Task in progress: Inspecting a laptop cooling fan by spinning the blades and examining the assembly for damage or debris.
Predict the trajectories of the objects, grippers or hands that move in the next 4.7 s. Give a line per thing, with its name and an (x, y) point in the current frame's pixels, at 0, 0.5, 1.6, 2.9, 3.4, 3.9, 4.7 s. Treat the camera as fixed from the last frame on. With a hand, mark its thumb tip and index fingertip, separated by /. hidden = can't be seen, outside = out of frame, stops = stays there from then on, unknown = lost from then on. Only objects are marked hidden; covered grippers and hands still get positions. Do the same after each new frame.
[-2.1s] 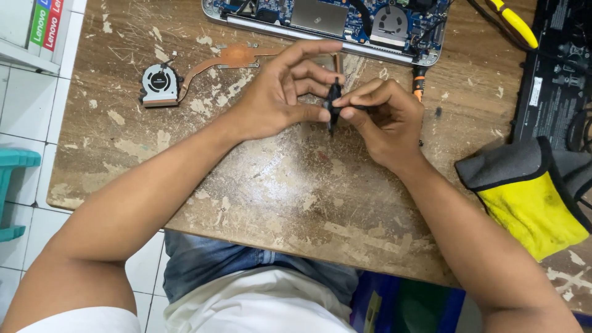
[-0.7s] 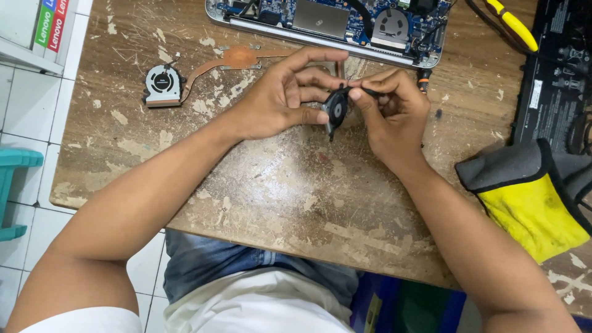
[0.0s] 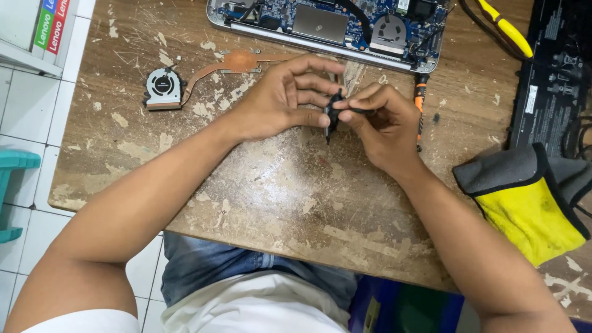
small silver and black cooling fan: (333, 113) (329, 99) (333, 105) (327, 102) (327, 101) (321, 105) (319, 113)
small black brush: (361, 111) (357, 113) (366, 109) (359, 110) (373, 95) (365, 98) (361, 102)
left hand: (330, 123)/(341, 71) (326, 102)/(331, 56) (332, 116)/(336, 70) (327, 109)/(334, 71) (324, 91)/(344, 78) (319, 92)/(343, 76) (312, 119)/(348, 90)
right hand: (343, 115)/(353, 110) (341, 117)/(352, 114) (347, 110)/(356, 107) (341, 114)/(352, 111) (362, 93)/(372, 93) (351, 97)/(361, 93) (347, 101)/(355, 96)

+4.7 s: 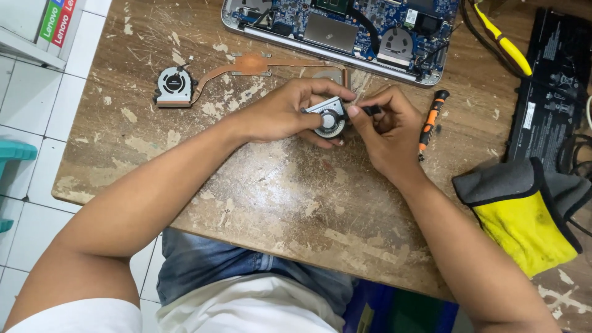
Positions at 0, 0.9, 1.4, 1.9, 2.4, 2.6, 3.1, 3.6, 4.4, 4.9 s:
small black brush: (368, 110) (367, 115) (357, 115) (364, 111) (355, 117) (355, 116) (367, 112) (355, 120) (361, 116) (361, 122)
left hand: (320, 124)/(356, 98) (322, 128)/(358, 92) (322, 132)/(358, 95) (330, 129)/(346, 106) (332, 129)/(356, 105) (331, 130)/(356, 102) (328, 136)/(351, 112) (329, 138)/(351, 116) (330, 132)/(353, 110) (338, 131)/(356, 110)
right hand: (354, 108)/(362, 104) (346, 107)/(338, 105) (341, 112)/(332, 111) (348, 110)/(342, 110) (334, 119)/(336, 116) (340, 117)/(335, 115) (352, 109)/(343, 114) (343, 116)/(336, 120) (347, 115)/(342, 117) (346, 120)/(340, 120)

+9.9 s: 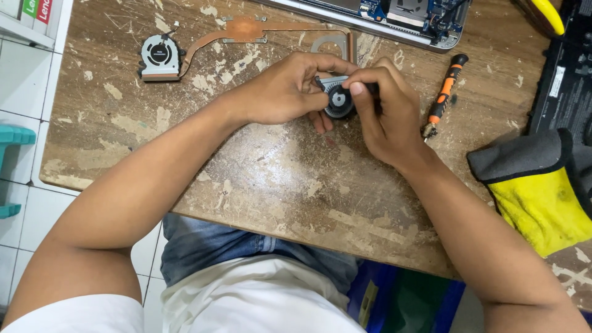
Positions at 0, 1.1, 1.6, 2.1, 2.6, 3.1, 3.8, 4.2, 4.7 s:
small silver and black cooling fan: (338, 96) (338, 93) (340, 93) (339, 92) (338, 86) (337, 84) (335, 91) stops
small black brush: (370, 88) (369, 86) (374, 85) (372, 85) (377, 84) (362, 97) (362, 94) (378, 86) (386, 94)
left hand: (340, 102)/(361, 78) (342, 102)/(363, 68) (344, 102)/(365, 69) (343, 100)/(363, 68) (342, 93)/(361, 61) (343, 93)/(363, 59) (344, 101)/(365, 64) (345, 101)/(364, 67) (333, 101)/(362, 69)
right hand: (354, 84)/(348, 81) (352, 82)/(344, 73) (357, 79)/(349, 74) (359, 76)/(351, 72) (364, 75)/(352, 76) (345, 96)/(335, 85) (344, 91)/(338, 75) (364, 75)/(355, 71) (382, 81)/(364, 68)

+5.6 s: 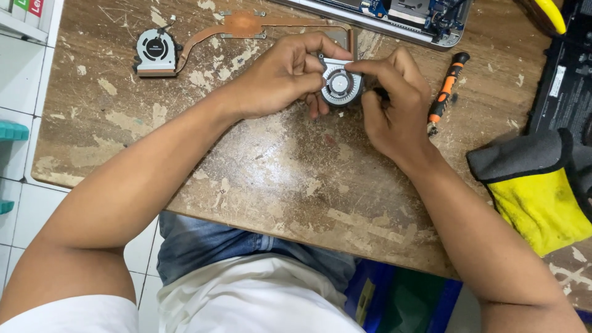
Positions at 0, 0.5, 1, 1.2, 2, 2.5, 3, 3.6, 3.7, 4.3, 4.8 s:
right hand: (373, 84)/(351, 66) (370, 86)/(347, 66) (370, 87)/(347, 66) (372, 85)/(357, 79) (366, 86)/(357, 79) (365, 86)/(350, 64) (364, 87)/(351, 77) (363, 86)/(345, 70) (363, 88)/(351, 80) (362, 87)/(346, 73) (363, 89)/(355, 77)

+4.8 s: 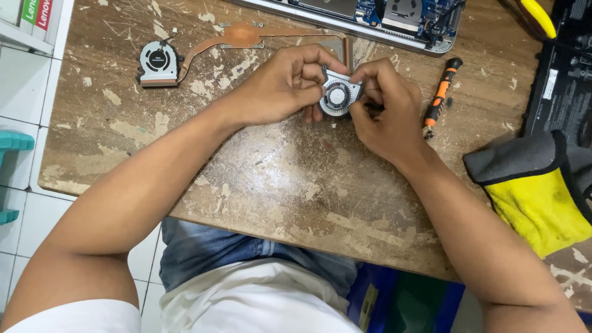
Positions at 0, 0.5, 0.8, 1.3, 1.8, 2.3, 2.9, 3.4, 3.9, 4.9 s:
left hand: (321, 95)/(345, 77) (322, 93)/(346, 77) (324, 94)/(345, 79) (321, 94)/(345, 75) (321, 93)/(346, 76) (322, 92)/(345, 76) (328, 92)/(346, 76) (323, 80)/(339, 62) (328, 84)/(344, 71) (327, 85)/(346, 68)
right hand: (359, 95)/(350, 83) (359, 95)/(347, 87) (358, 93)/(340, 78) (358, 94)/(347, 82) (357, 95)/(338, 75) (357, 94)/(338, 72) (359, 93)/(348, 87) (348, 112)/(336, 64) (324, 119)/(334, 73) (325, 113)/(348, 76)

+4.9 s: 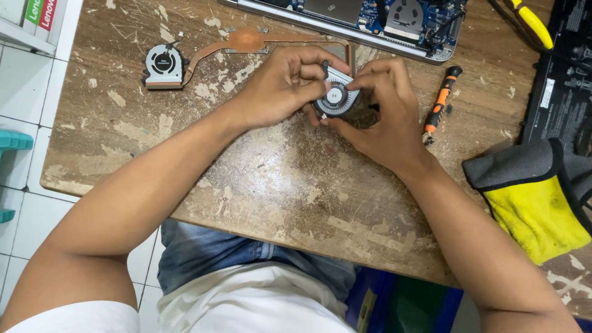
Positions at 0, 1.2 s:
right hand: (327, 118)/(351, 82) (324, 123)/(351, 96)

